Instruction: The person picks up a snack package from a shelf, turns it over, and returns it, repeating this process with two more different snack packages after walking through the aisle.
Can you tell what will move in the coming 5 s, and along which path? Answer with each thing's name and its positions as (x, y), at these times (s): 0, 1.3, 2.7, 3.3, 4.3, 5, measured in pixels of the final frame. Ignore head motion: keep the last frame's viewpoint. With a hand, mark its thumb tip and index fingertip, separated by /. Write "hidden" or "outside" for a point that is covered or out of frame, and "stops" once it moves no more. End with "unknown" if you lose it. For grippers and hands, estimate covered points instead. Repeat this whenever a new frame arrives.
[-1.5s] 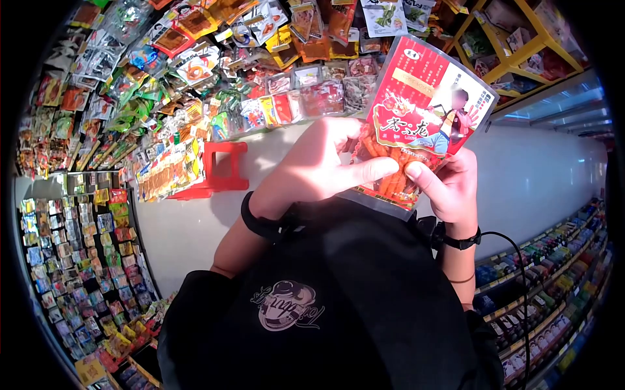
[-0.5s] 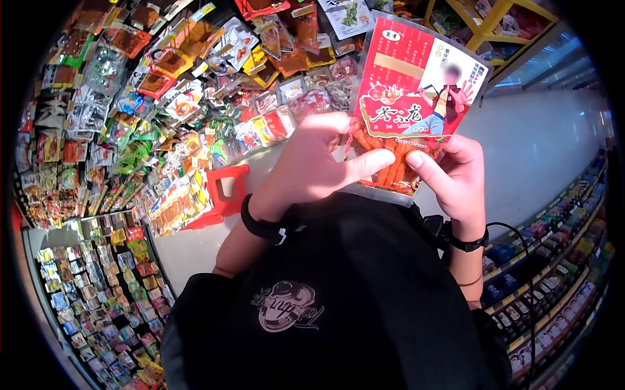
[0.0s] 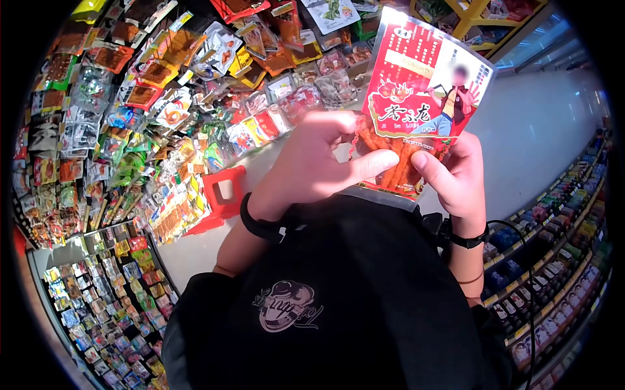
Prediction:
red spicy-strip snack packet: (414, 105) (433, 112) (409, 91) (401, 98) (415, 115) (411, 117)
left hand: (377, 162)/(384, 143) (399, 147)/(395, 139) (390, 131)/(382, 121) (387, 141)/(379, 133) (387, 155)/(389, 141) (380, 145)/(365, 152)
right hand: (415, 156)/(410, 133) (428, 140)/(423, 115) (429, 137)/(413, 132) (427, 143)/(413, 133) (422, 138)/(417, 139) (437, 138)/(420, 136)

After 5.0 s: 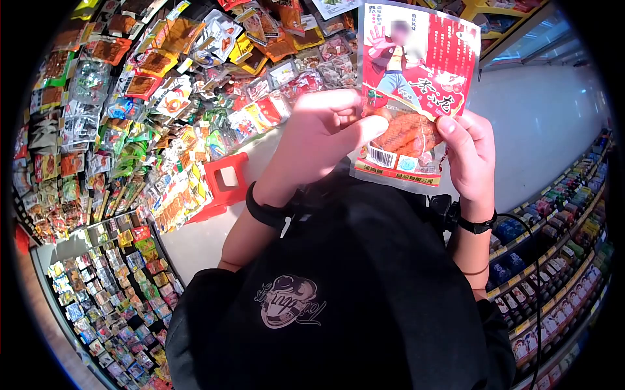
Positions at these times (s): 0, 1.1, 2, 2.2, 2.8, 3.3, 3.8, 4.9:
red spicy-strip snack packet: (412, 96) (426, 55) (429, 92) (422, 94) (410, 103) (398, 109) (389, 110) (390, 113)
left hand: (379, 126)/(364, 132) (384, 124)/(380, 100) (359, 130)/(357, 111) (359, 139)/(364, 117) (352, 141)/(357, 122) (339, 137)/(349, 120) (354, 125)/(360, 112) (331, 135)/(339, 133)
right hand: (440, 119)/(423, 116) (401, 127)/(406, 93) (408, 128)/(401, 118) (397, 133)/(390, 119) (392, 145)/(381, 131) (369, 152)/(359, 138) (389, 146)/(382, 152) (378, 147)/(370, 145)

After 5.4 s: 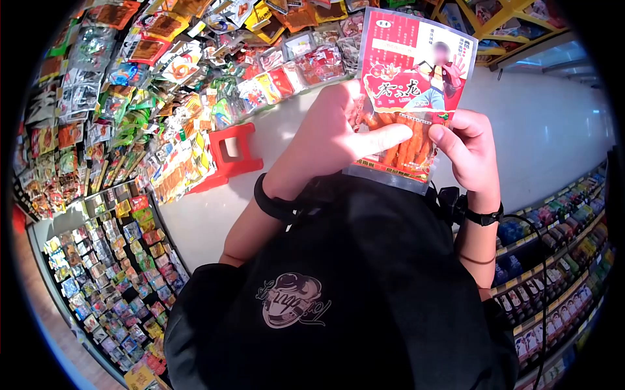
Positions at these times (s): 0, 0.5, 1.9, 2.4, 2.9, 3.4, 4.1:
red spicy-strip snack packet: (406, 99) (376, 108) hidden (348, 96) stops
left hand: (406, 135)/(408, 97) (350, 97)/(349, 86) (269, 84)/(271, 89) (261, 196)/(262, 199) (283, 155)/(285, 158) (308, 115)/(308, 118) (348, 96)/(348, 93)
right hand: (432, 130)/(421, 125) (369, 95)/(362, 93) (336, 90)/(338, 97) (354, 161)/(355, 165) (367, 182)/(367, 186) (366, 120)/(366, 125) (360, 102)/(363, 105)

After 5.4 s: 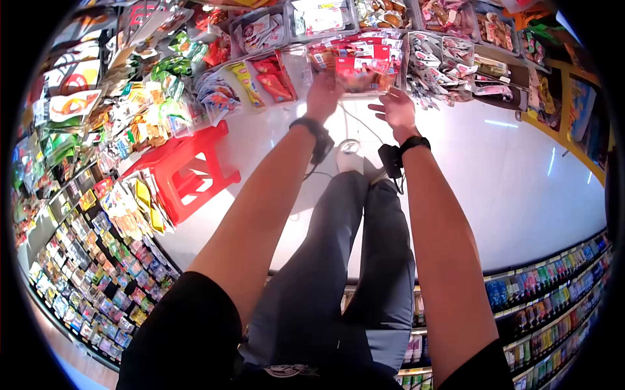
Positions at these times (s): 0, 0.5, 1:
left hand: (342, 87)/(335, 78) (270, 246)/(272, 244) (241, 303)/(246, 302)
right hand: (380, 99)/(386, 91) (419, 286)/(417, 284) (378, 340)/(378, 327)

